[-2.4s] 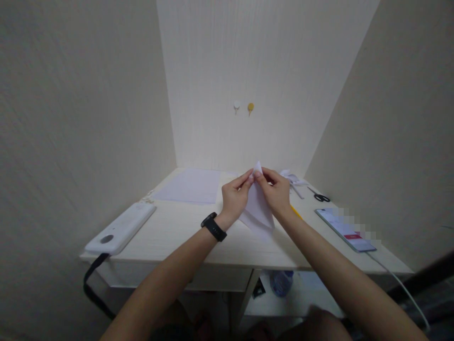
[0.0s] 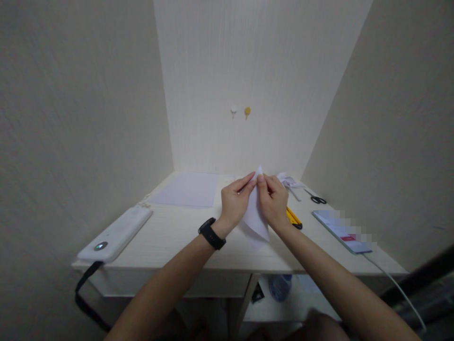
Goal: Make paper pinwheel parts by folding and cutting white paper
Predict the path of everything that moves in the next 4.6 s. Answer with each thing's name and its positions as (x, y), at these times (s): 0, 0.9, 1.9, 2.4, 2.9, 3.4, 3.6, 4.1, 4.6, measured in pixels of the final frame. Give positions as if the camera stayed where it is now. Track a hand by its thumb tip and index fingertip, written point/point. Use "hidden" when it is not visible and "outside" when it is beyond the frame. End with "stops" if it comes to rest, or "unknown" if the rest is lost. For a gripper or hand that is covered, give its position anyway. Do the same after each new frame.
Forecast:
right hand: (260, 177)/(252, 180) (262, 171)/(263, 173) (260, 170)/(263, 172) (256, 174)/(260, 177) (259, 169)/(263, 171) (253, 174)/(258, 181) (254, 173)/(259, 181) (255, 177)/(258, 186) (254, 180)/(259, 191)

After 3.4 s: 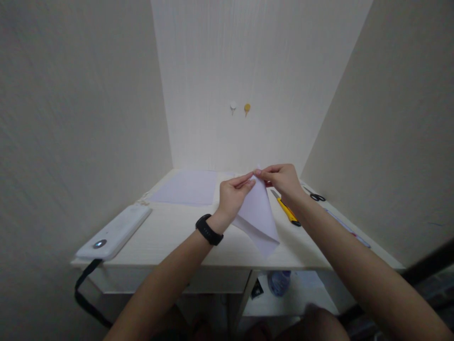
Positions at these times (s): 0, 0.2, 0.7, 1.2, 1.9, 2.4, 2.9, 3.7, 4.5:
white paper sheet: (257, 214) (257, 215) (256, 217) (255, 217) (253, 216) (255, 215) (261, 220) (253, 221) (247, 222)
left hand: (256, 181)/(254, 172) (256, 181)/(254, 173) (254, 181)/(254, 175) (252, 182)/(252, 175) (251, 186)/(250, 179) (249, 184)/(248, 183) (253, 183)/(252, 186) (250, 186)/(250, 193) unknown
right hand: (251, 171)/(257, 178) (253, 170)/(257, 178) (254, 173)/(257, 183) (253, 177)/(258, 188) (255, 190)/(258, 196) (256, 191)/(261, 199) (259, 196)/(264, 203) (257, 212)/(262, 216) (268, 228)/(270, 229)

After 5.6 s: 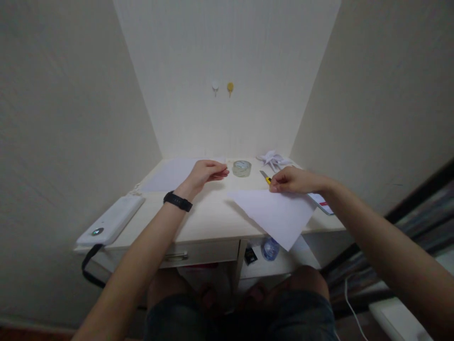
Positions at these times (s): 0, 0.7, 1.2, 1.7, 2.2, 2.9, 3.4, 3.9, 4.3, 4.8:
white paper sheet: (278, 212) (268, 215) (277, 219) (265, 222) (262, 230) (258, 232) (253, 228) (270, 221) (262, 222) (262, 228)
left hand: (230, 167)/(229, 170) (247, 206)/(244, 210) (230, 217)/(229, 219) (245, 209)/(245, 211) (243, 211)/(245, 213) (240, 214)/(241, 215) (237, 212)/(238, 214) (214, 214)/(215, 216) (240, 210)/(241, 210) (236, 208)/(239, 210)
right hand: (271, 191)/(275, 194) (270, 195)/(269, 199) (280, 199)/(279, 202) (267, 204)/(265, 207) (261, 212)/(260, 214) (253, 212)/(250, 212) (246, 210)/(246, 213) (259, 204)/(261, 206) (252, 206)/(252, 208) (260, 207)/(260, 211)

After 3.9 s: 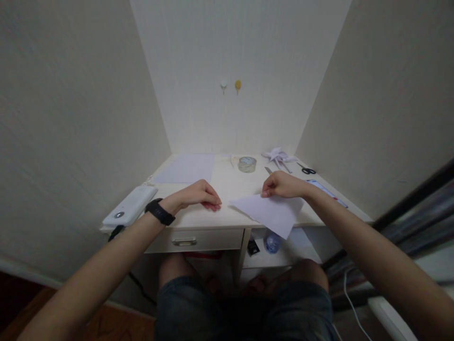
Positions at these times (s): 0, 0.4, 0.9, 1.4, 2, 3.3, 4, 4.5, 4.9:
white paper sheet: (272, 211) (265, 212) (265, 218) (259, 186) (262, 170) (247, 170) (244, 181) (245, 179) (246, 185)
left hand: (221, 203)/(221, 205) (245, 200)/(246, 201) (241, 199)/(243, 201) (234, 183)/(235, 185) (245, 184)/(245, 187) (230, 168)/(229, 171) (231, 176)/(227, 180) (232, 177)/(230, 180) (232, 181)/(232, 182)
right hand: (263, 196)/(265, 198) (256, 197)/(256, 200) (263, 199)/(263, 202) (288, 175)/(279, 177) (252, 177)/(254, 174) (250, 169)/(250, 172) (245, 175)/(244, 176) (247, 179)/(246, 178) (250, 183)/(246, 177)

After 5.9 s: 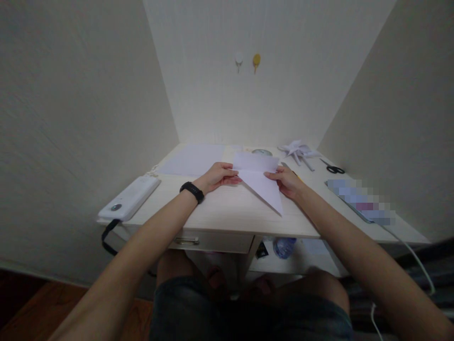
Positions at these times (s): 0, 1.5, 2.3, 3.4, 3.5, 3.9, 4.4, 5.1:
white paper sheet: (260, 178) (243, 196) (248, 194) (242, 197) (241, 199) stops
left hand: (238, 175)/(241, 172) (235, 209)/(242, 199) (240, 210)/(242, 202) (252, 220)/(249, 223) (247, 225)/(245, 227) (236, 238)/(238, 233) (241, 236)/(239, 235) (236, 239)/(239, 234)
right hand: (263, 175)/(262, 170) (259, 218)/(249, 213) (299, 225)/(285, 218) (259, 193)/(263, 187) (260, 193)/(263, 187) (260, 193)/(263, 187) (260, 193)/(263, 187) (275, 185)/(275, 181)

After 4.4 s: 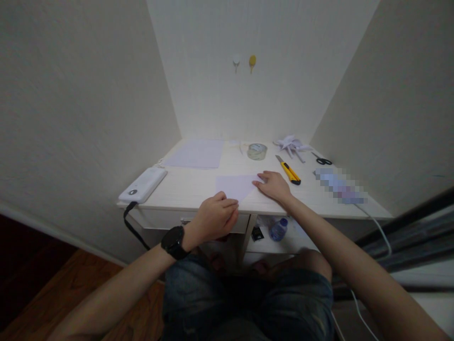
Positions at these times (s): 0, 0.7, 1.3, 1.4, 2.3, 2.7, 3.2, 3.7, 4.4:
white paper sheet: (236, 187) (237, 187) (237, 187) (237, 187) (240, 186) (245, 184) (248, 160) (256, 170) (258, 170)
left hand: (237, 211)/(237, 213) (233, 214)/(236, 211) (229, 214)/(234, 210) (228, 213)/(233, 211) (241, 214)/(247, 202) (237, 205)/(240, 188) (233, 160)/(232, 166) (245, 164)/(241, 169) (241, 165)/(243, 162)
right hand: (254, 181)/(258, 176) (268, 174)/(268, 171) (263, 177)/(264, 173) (264, 177)/(265, 173) (251, 181)/(255, 174) (260, 181)/(261, 178) (262, 172)/(267, 170) (259, 167)/(259, 168) (264, 168)/(264, 165)

